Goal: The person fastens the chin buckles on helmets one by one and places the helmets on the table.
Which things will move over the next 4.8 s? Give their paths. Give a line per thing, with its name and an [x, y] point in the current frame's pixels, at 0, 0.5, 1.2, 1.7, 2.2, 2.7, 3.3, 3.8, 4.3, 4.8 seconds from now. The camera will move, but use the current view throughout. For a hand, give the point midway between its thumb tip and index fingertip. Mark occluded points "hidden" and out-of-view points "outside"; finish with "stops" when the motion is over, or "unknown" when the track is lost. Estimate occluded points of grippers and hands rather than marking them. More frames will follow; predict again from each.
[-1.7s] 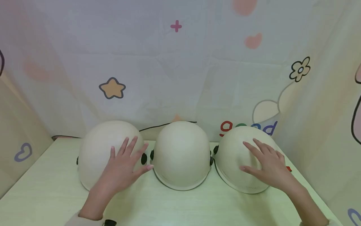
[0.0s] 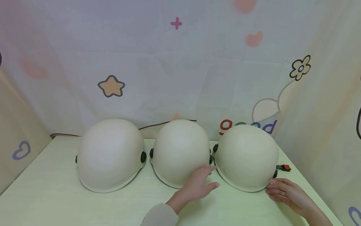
cream helmet with red chin buckle: [246, 158] [246, 158] [246, 157] [247, 155] [248, 150] [252, 150] [253, 151] [247, 152] [244, 156] [239, 155]
left hand: [217, 170] [224, 171] [226, 173] [229, 167] [230, 166] [234, 162] [235, 158] [229, 156] stops
right hand: [265, 176] [265, 176] [266, 176] [273, 172] [272, 164] [276, 160] [274, 154] [263, 160] [260, 164] [260, 176]

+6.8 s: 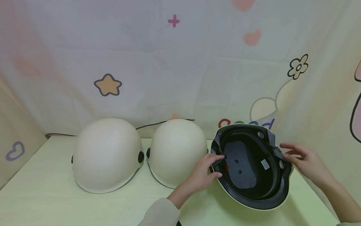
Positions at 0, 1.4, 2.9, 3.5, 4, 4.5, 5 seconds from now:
right hand: [276, 147] [291, 174] [300, 182] [278, 172] [265, 175] [263, 184] [263, 185]

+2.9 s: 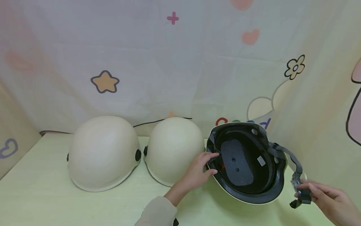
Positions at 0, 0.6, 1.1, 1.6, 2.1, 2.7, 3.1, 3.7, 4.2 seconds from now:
right hand: [295, 181] [274, 170] [261, 174] [259, 182] [259, 183] [259, 182] [259, 181] [259, 180] [262, 179]

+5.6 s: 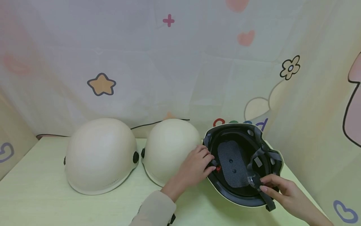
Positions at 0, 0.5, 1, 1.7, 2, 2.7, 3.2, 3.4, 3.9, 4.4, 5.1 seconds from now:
left hand: [214, 160] [215, 158] [215, 160] [214, 155] [215, 157] [223, 162] [222, 161] [222, 159] stops
right hand: [256, 182] [256, 183] [257, 183] [255, 179] [256, 172] [250, 160] [244, 164] [244, 164] [244, 162] [242, 161] [238, 164]

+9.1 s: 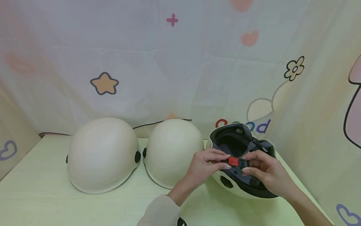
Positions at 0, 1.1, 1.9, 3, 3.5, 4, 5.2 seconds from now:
left hand: [228, 158] [227, 159] [225, 155] [226, 156] [222, 157] [219, 168] [215, 169]
right hand: [241, 162] [239, 163] [239, 164] [236, 164] [240, 161] [242, 184] [242, 187]

